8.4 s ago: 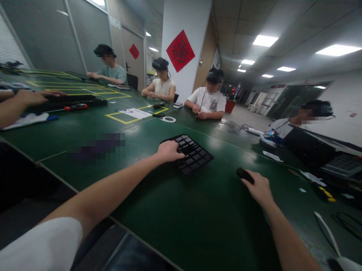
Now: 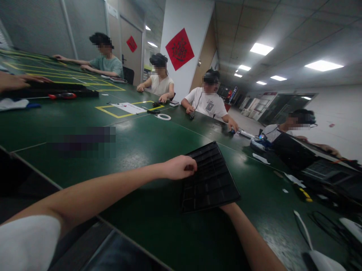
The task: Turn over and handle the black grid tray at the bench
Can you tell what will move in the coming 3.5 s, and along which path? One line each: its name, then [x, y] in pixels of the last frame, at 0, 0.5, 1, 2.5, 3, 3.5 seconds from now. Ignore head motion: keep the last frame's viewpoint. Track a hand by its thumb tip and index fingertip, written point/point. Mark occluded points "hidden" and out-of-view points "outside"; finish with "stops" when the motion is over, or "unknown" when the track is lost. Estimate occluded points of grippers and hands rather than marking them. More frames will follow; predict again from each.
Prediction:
left hand: [193, 174]/[196, 174] [191, 163]/[192, 165] [198, 182]/[195, 172] [195, 172]/[194, 164] [199, 179]/[197, 168] [199, 182]/[198, 169]

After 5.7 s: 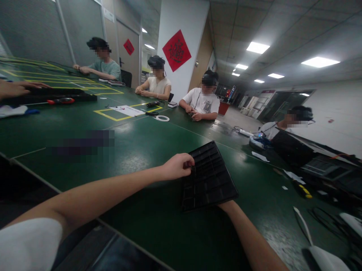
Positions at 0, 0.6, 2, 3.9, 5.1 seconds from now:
black grid tray: [207, 177] [206, 176] [202, 163] [209, 178] [209, 178]
left hand: [189, 171]/[193, 169] [198, 184]/[196, 167] [192, 167]/[188, 156] [191, 171]/[194, 171] [192, 167]/[193, 167]
right hand: [208, 176]/[201, 170] [206, 181]/[205, 166] [211, 178]/[211, 169] unknown

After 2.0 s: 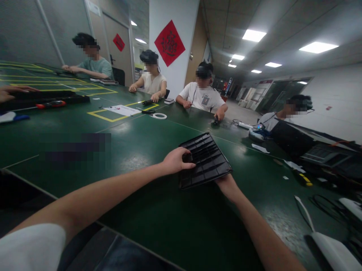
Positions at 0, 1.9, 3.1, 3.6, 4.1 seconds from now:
black grid tray: [203, 160] [210, 175] [210, 175] [210, 174] [204, 167]
left hand: [192, 164]/[188, 154] [191, 169]/[194, 168] [192, 165]/[193, 164] [200, 180]/[199, 165] [192, 166]/[190, 160]

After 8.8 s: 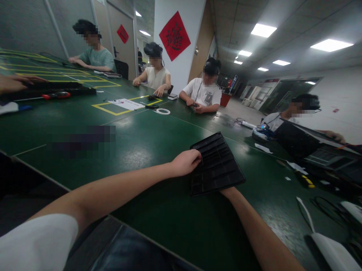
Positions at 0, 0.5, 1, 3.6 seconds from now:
black grid tray: [215, 164] [215, 164] [203, 152] [163, 136]
small black mouse-like device: hidden hidden [226, 166] [259, 175]
left hand: [199, 162]/[201, 162] [202, 157]/[199, 156] [196, 152]/[190, 149] [163, 138]/[155, 134]
right hand: [213, 169]/[209, 160] [211, 169]/[207, 160] [220, 168]/[220, 160] [256, 176]/[267, 173]

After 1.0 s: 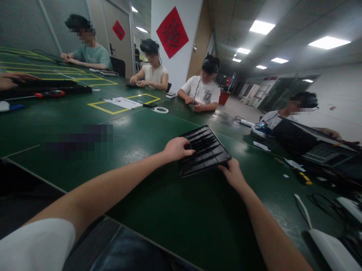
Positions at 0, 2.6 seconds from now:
black grid tray: [202, 151] [161, 135]
small black mouse-like device: [225, 165] [257, 174]
left hand: [194, 152]/[188, 148] [161, 137]/[153, 134]
right hand: [219, 167]/[219, 159] [255, 174]/[265, 171]

